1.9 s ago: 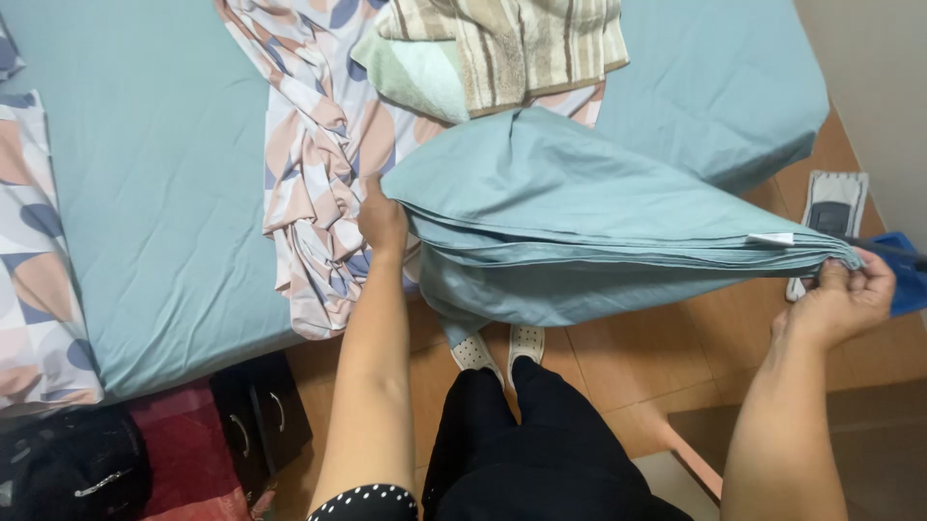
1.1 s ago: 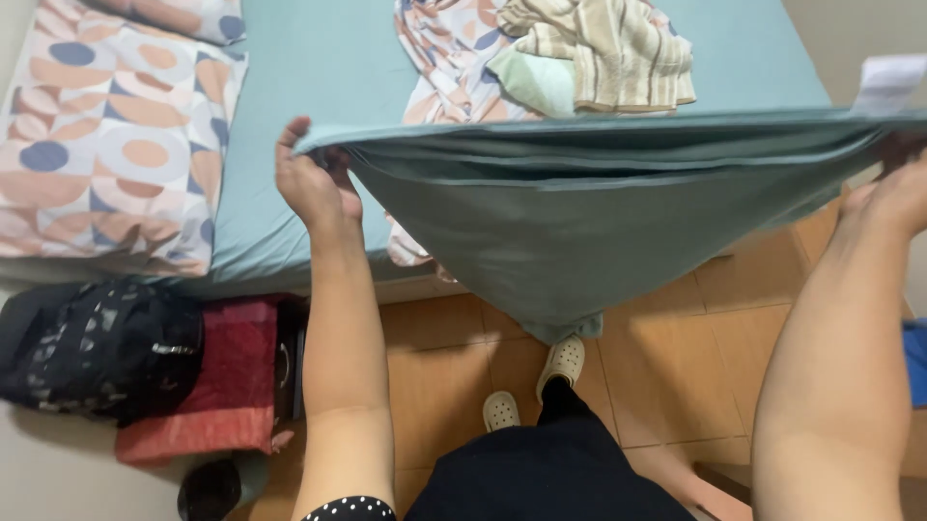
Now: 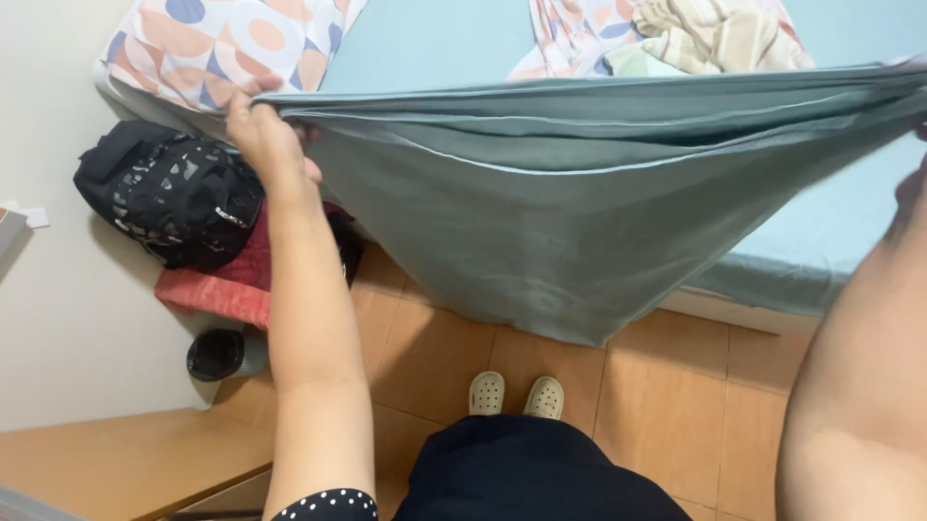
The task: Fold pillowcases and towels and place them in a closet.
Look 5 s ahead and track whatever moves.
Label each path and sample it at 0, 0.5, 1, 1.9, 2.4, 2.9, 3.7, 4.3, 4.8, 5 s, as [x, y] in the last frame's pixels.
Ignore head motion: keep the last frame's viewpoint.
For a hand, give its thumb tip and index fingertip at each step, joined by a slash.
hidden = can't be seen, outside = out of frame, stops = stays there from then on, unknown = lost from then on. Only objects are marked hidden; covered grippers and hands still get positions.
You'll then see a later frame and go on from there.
teal folded bedsheet: [558, 203] [575, 213] [560, 151] [555, 130] [563, 136] [555, 150] [556, 156] [576, 151] [538, 167] [502, 178]
left hand: [271, 106]/[273, 79] [315, 124]/[319, 101] [217, 15]/outside [419, 51]/[416, 41] [462, 70]/[446, 49] [544, 96]/[539, 84] [539, 88]/[535, 80] [542, 72]/[537, 69] [459, 181]/[452, 175] [439, 211]/[431, 208]
right hand: outside/[926, 100] outside/[902, 115] outside/[905, 90] [709, 61]/[728, 56] [696, 67]/[709, 64] [679, 82]/[698, 65] [665, 90]/[682, 78] [685, 79]/[692, 70] [571, 72]/[568, 68] [508, 66]/[506, 60]

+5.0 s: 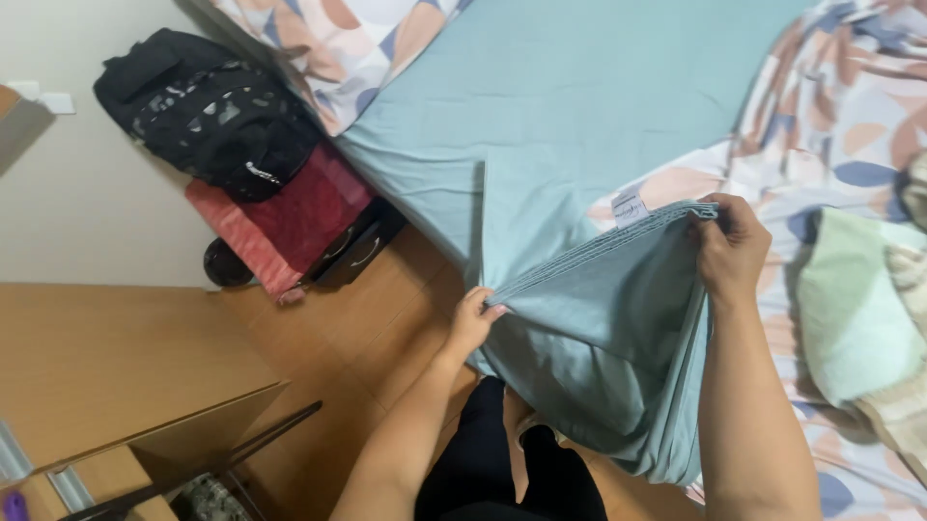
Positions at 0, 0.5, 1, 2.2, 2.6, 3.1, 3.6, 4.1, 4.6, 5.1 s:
teal folded bedsheet: [594, 340] [517, 291] [496, 277] [432, 384] [304, 498] [249, 476] [301, 465] [254, 480] [626, 60] [585, 131]
left hand: [502, 308]/[495, 296] [479, 315]/[464, 306] [469, 315]/[461, 312] [314, 358]/[308, 353] [33, 427]/[13, 436] outside [136, 307]/[142, 289] [72, 289]/[15, 280] outside [525, 209]/[527, 194]
right hand: [698, 211]/[701, 204] [512, 160]/[509, 152] [486, 177]/[482, 165] [600, 301]/[595, 294] [532, 373]/[533, 370] [484, 438]/[483, 429] [505, 513]/[518, 497] outside outside [578, 243]/[582, 244]

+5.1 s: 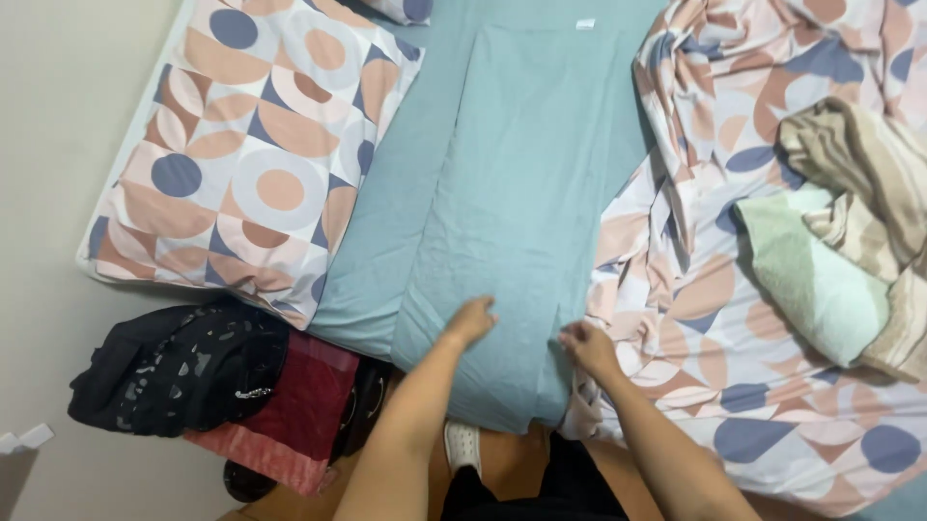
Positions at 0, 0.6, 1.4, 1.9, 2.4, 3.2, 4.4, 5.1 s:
teal folded bedsheet: [514, 232] [501, 261] [498, 295] [499, 282] [490, 308] [465, 377] [456, 402] [416, 445]
left hand: [498, 319]/[493, 302] [474, 388]/[477, 377] [438, 409]/[420, 381] [422, 362]/[412, 351] [412, 434]/[412, 422] outside/[403, 518] outside/[368, 494] outside
right hand: [560, 332]/[564, 327] [512, 403]/[515, 405] [547, 414]/[555, 417] [536, 410]/[565, 416] [513, 446]/[532, 427] outside/[504, 520] outside outside

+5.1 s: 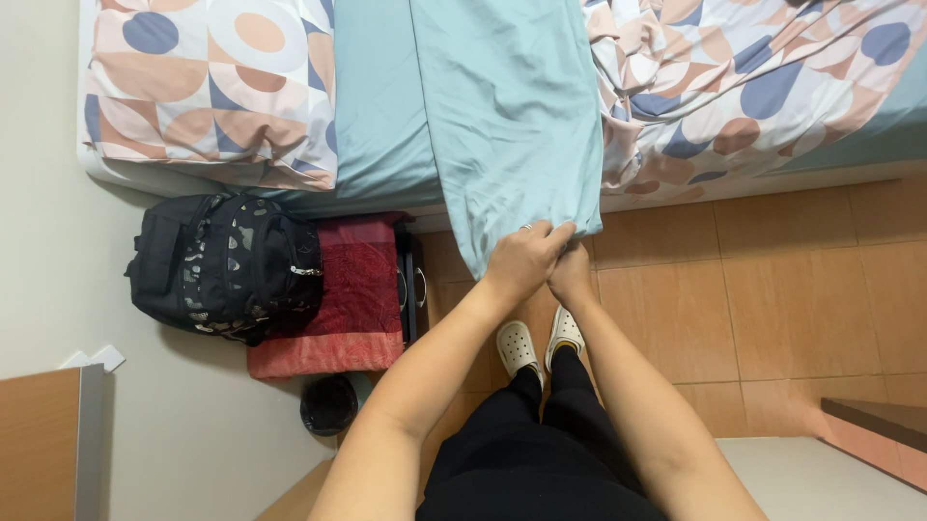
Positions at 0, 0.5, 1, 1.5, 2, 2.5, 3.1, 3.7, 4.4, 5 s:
teal folded bedsheet: [510, 109] [517, 116] [519, 116] [508, 110] [506, 109] [508, 126] [503, 112] [495, 97] [483, 70] [500, 67]
left hand: [557, 244]/[573, 221] [505, 217]/[524, 208] [496, 213]/[513, 201] [546, 232]/[540, 230] [550, 241]/[562, 220] [488, 208]/[495, 204] [538, 244]/[542, 240] [510, 224]/[505, 211] [485, 194]/[467, 180] [491, 239]/[483, 261]
right hand: [542, 243]/[550, 233] [563, 227]/[557, 225] [567, 242]/[575, 235] [534, 254]/[545, 247] [533, 259]/[534, 239] [602, 257]/[614, 244] [563, 241]/[563, 222] [545, 221]/[533, 216] [514, 191]/[501, 182] [588, 99]/[588, 93]

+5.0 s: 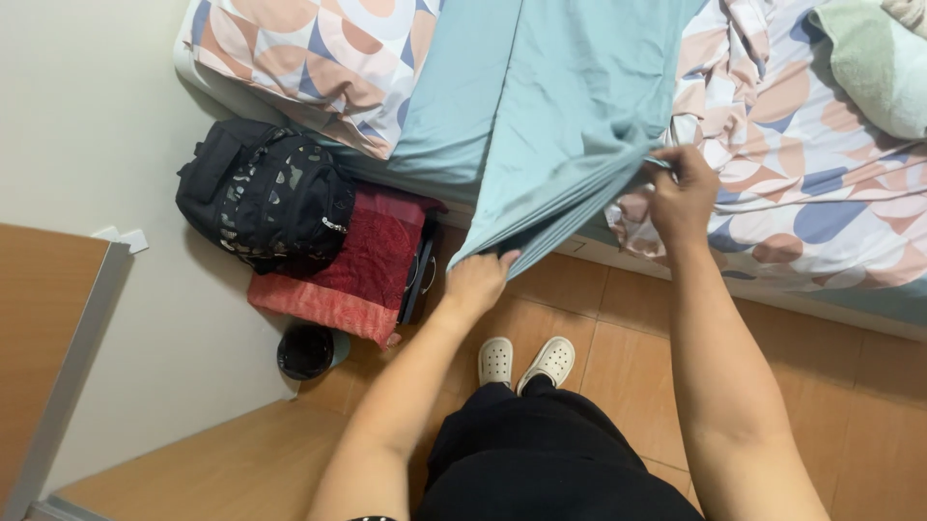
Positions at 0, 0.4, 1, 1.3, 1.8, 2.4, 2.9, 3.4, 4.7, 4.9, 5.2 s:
teal folded bedsheet: [579, 101] [593, 89] [622, 42] [612, 6] outside outside outside [579, 3] outside outside outside
pink and blue patterned sheet: [789, 159] [789, 159] [789, 159] [789, 159] [789, 159] [789, 159] [761, 84] [761, 106] stops
left hand: [512, 256]/[496, 273] [509, 230]/[514, 232] [515, 165]/[540, 124] [503, 112]/[513, 109] outside [491, 70]/[501, 69] [509, 119]/[519, 95] [546, 76]/[543, 62] [521, 102]/[498, 77] [514, 119]/[506, 100] [532, 105]/[513, 79]
right hand: [650, 164]/[653, 159] [717, 179]/[730, 174] [730, 177]/[738, 166] [666, 167]/[661, 157] outside [628, 113]/[624, 92] [685, 182]/[694, 183] [630, 59]/[636, 71] [634, 125]/[644, 137] [639, 96]/[647, 106] [650, 61]/[658, 69]

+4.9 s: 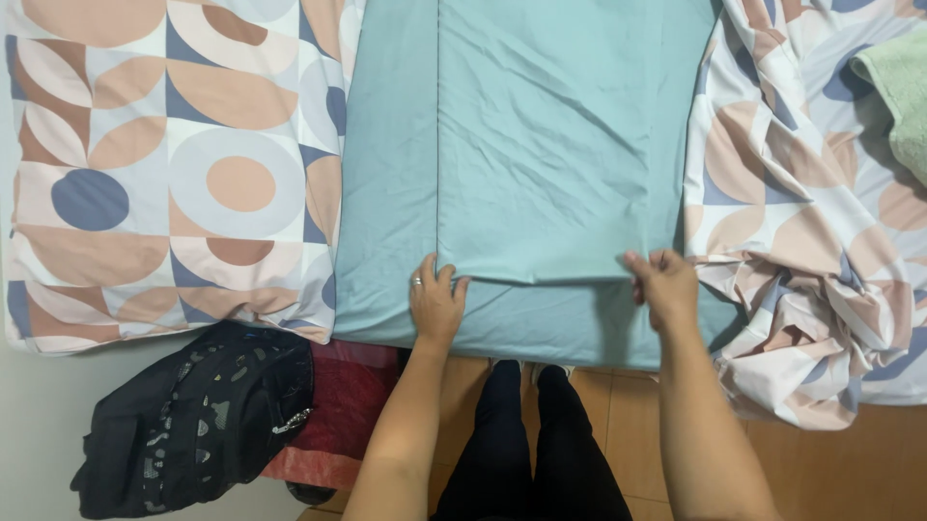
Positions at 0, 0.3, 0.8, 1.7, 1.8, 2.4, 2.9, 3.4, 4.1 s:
teal folded bedsheet: [547, 123] [549, 125] [542, 129] [537, 126] [533, 128] [534, 127] [538, 151] [539, 142] [525, 92]
left hand: [469, 287]/[453, 266] [487, 280]/[454, 255] [434, 278]/[432, 260] [429, 265]/[421, 245] [432, 274]/[421, 252] [439, 276]/[443, 254] [452, 312]/[445, 307] [556, 238]/[548, 217] [634, 19]/outside
right hand: [628, 255]/[642, 267] [638, 251]/[651, 260] [623, 262]/[630, 262] [621, 197]/[632, 200] [624, 204]/[636, 208] [599, 252]/[637, 250] [620, 302]/[631, 315] [606, 265]/[638, 265] [604, 259]/[621, 267]

